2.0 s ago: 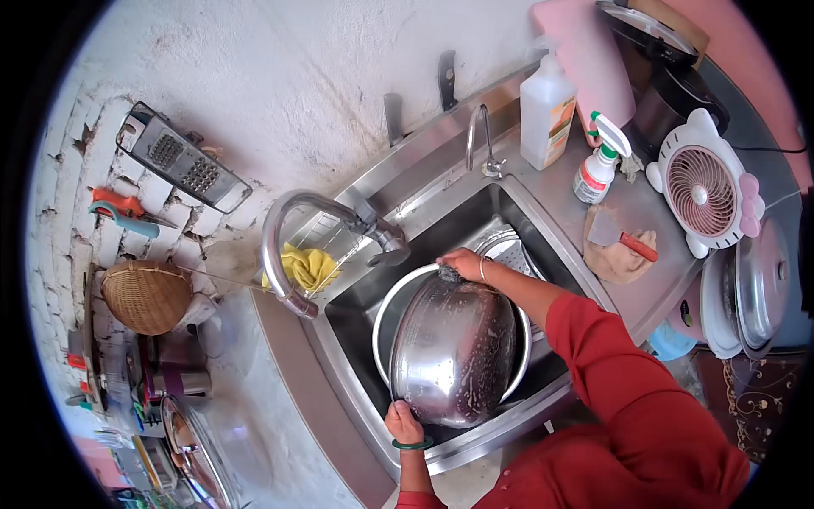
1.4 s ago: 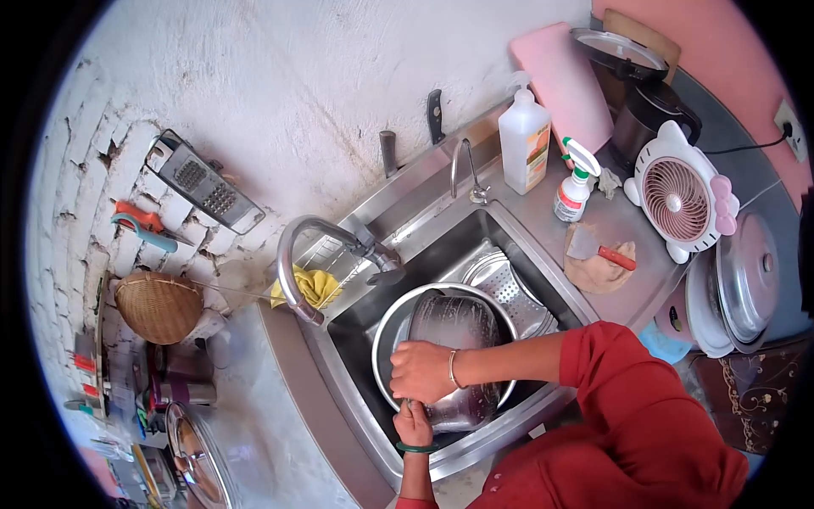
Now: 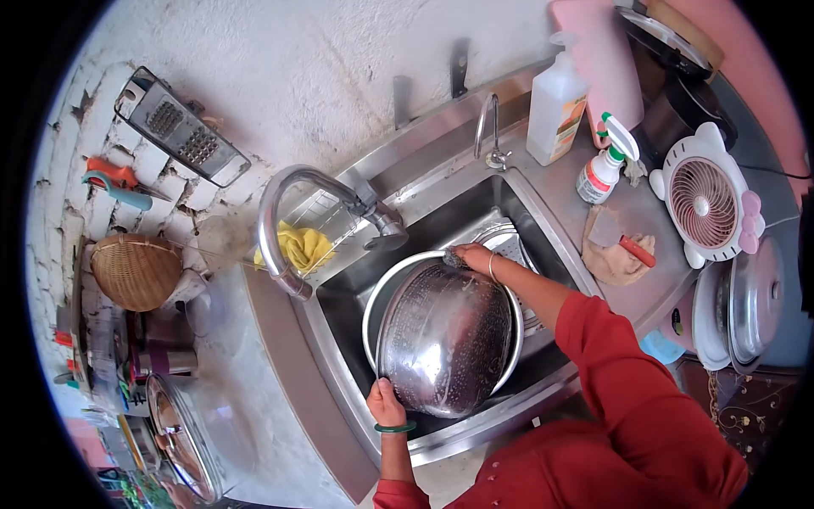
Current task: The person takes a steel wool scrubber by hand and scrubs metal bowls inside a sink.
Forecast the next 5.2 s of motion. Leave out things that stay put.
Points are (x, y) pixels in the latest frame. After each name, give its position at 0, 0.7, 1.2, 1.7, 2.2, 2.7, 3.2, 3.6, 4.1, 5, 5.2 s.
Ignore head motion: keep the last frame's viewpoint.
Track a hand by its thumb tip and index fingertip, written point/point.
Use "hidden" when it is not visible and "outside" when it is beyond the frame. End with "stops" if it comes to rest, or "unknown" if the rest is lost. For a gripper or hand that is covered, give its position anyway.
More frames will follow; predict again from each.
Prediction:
stainless steel bowl: (443, 340) (425, 349) (428, 346) (425, 344) (408, 352) (415, 357) (417, 359) (435, 361) (441, 344) (436, 351) (437, 359)
steel wool scrubber: (454, 260) (482, 332) (403, 381) (412, 262) (453, 349) (442, 297) hidden hidden hidden (441, 276) (445, 276)
left hand: (381, 377)/(393, 391) (363, 380)/(378, 370) (359, 381)/(376, 372) (360, 377)/(374, 370) (348, 387)/(366, 378) (359, 395)/(376, 385) (382, 397)/(394, 395) (409, 389)/(418, 390) (427, 378)/(422, 385) (377, 394)/(386, 387) (378, 380)/(386, 389)
right hand: (447, 249)/(443, 253) (482, 336)/(474, 317) (410, 417)/(392, 401) (415, 259)/(413, 261) (460, 356)/(455, 335) (440, 298)/(438, 290) (364, 372)/(346, 356) (401, 300)/(381, 293) (418, 295)/(401, 274) (427, 257)/(441, 270) (410, 279)/(427, 289)

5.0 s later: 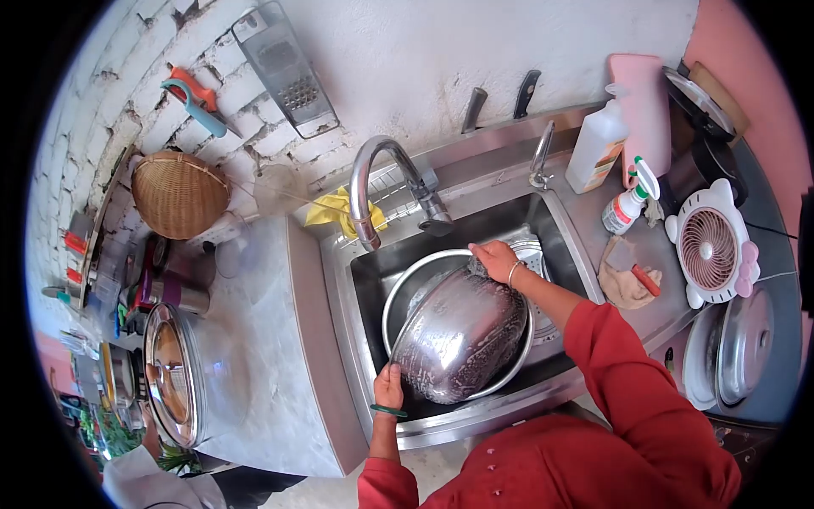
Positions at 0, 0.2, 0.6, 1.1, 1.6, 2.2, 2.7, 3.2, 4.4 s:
stainless steel bowl: (458, 335) (460, 339) (480, 323) (464, 335) (465, 337) (478, 330) (462, 336) (486, 322) (442, 328)
steel wool scrubber: (477, 267) (480, 268) (486, 270) (493, 272) hidden hidden (496, 267) hidden (479, 278)
left hand: (395, 365)/(403, 362) (402, 349)/(407, 361) (397, 346)/(420, 347) (379, 345)/(398, 347) (387, 351)/(404, 359) (403, 324)/(419, 338) (374, 357)/(397, 363) (401, 325)/(420, 343) (386, 358)/(401, 350)
right hand: (470, 247)/(477, 263) (456, 260)/(466, 274) (411, 336)/(429, 335) (486, 252)/(491, 270) (457, 273)/(467, 282) (424, 301)/(444, 307) (488, 250)/(489, 265) (420, 315)/(436, 318) (480, 271)/(474, 271)

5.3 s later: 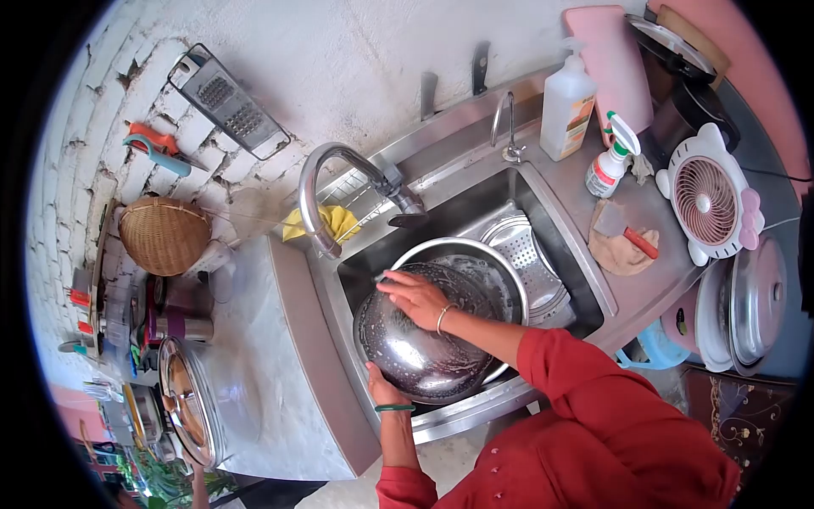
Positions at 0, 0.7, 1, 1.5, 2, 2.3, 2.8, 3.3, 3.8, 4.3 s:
stainless steel bowl: (424, 336) (455, 329) (453, 332) (443, 324) (443, 317) (443, 317) (443, 321) (447, 320) (447, 315) (433, 306)
steel wool scrubber: (384, 279) (520, 310) (540, 301) (523, 322) (504, 293) (460, 295) (481, 309) (477, 321) (436, 352) (461, 311)
left hand: (367, 362)/(385, 349) (452, 387)/(430, 383) (488, 394)/(476, 393) (472, 391)/(459, 377) (413, 369)/(388, 371) (407, 364)/(390, 359) (406, 364)/(388, 355) (408, 357)/(393, 355) (410, 354)/(392, 349) (399, 349)/(385, 347)
right hand: (400, 302)/(388, 290) (517, 288)/(504, 296) (538, 274)/(526, 285) (510, 315)/(518, 308) (488, 300)/(496, 276) (463, 320)/(458, 303) (490, 329)/(478, 318) (488, 321)/(476, 313) (449, 355)/(447, 345) (465, 310)/(468, 302)

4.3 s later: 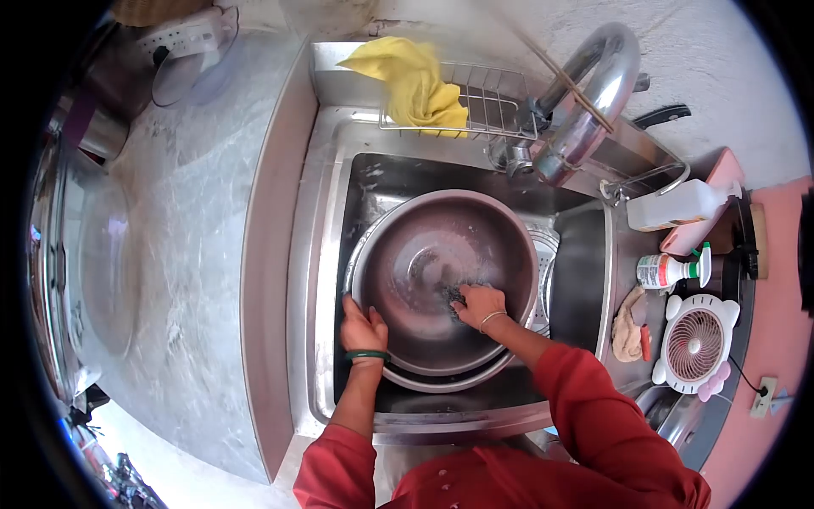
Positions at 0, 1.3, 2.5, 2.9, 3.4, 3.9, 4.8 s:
stainless steel bowl: (445, 282) (449, 295) (452, 303) (451, 289) (455, 300) (456, 310) (459, 308)
steel wool scrubber: (455, 298) (407, 297) (470, 322) (379, 275) (509, 261) (433, 358) (387, 311)
left hand: (370, 310)/(352, 297) (375, 313)/(354, 292) (372, 304)/(366, 281) (370, 288)/(374, 285) (381, 310)/(384, 291) (386, 306)/(383, 284) (366, 294)/(380, 308)
right hand: (461, 300)/(468, 292) (423, 295)/(422, 286) (469, 342)/(472, 325) (380, 290)/(386, 287) (513, 286)/(516, 280) (441, 361)/(447, 348) (391, 314)/(393, 309)

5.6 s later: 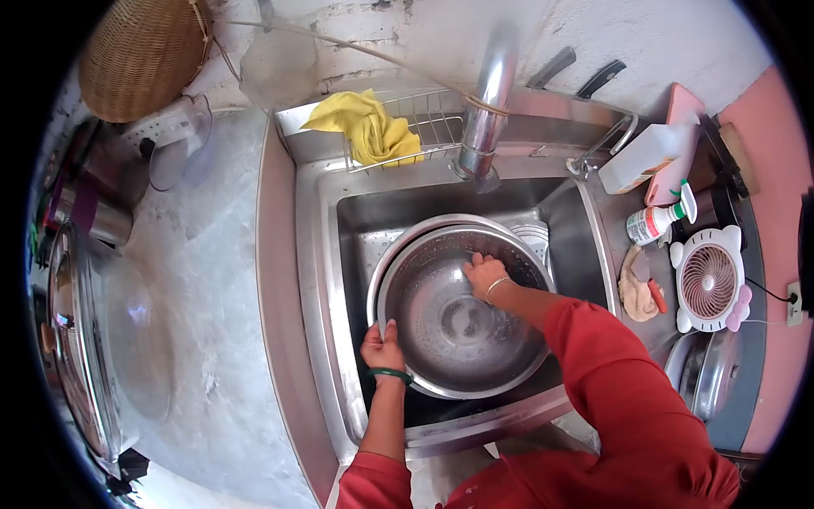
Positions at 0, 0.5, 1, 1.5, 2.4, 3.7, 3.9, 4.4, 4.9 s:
steel wool scrubber: (469, 266) (390, 320) hidden hidden (496, 244) (478, 251) (511, 268) (525, 340) (532, 343)
left hand: (390, 321)/(393, 320) (373, 321)/(392, 326) (400, 329)/(398, 318) (397, 330)/(390, 314) (403, 294)/(385, 277) (404, 277)/(392, 266) (398, 296)/(391, 287) (399, 348)/(376, 345) (415, 365)/(408, 363)
right hand: (476, 287)/(471, 276) (396, 331)/(390, 313) (385, 297)/(365, 287) (427, 234)/(446, 232) (472, 228)/(482, 216) (455, 233)/(464, 217) (498, 244)/(510, 239) (539, 313)/(551, 315) (542, 330)/(539, 324)

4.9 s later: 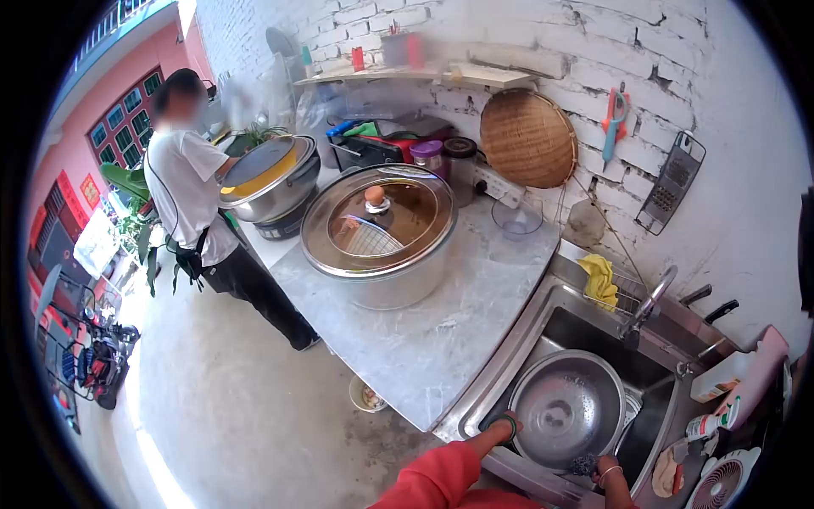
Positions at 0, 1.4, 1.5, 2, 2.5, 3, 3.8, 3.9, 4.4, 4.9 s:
stainless steel bowl: (567, 410) (556, 392) (557, 385) (566, 411) (568, 411) (570, 409) (567, 413) (567, 412) (565, 414) (558, 416)
steel wool scrubber: (584, 464) hidden hidden hidden hidden (526, 413) (585, 408) (572, 408) (578, 399) (561, 432)
right hand: (596, 458)/(597, 455) (570, 433)/(577, 432) (572, 431)/(580, 429) (565, 430)/(575, 422) (575, 428)/(591, 415) (529, 423)/(532, 417) (576, 420)/(585, 412) (561, 420)/(571, 412) (568, 410)/(577, 402) (564, 444)/(562, 434)

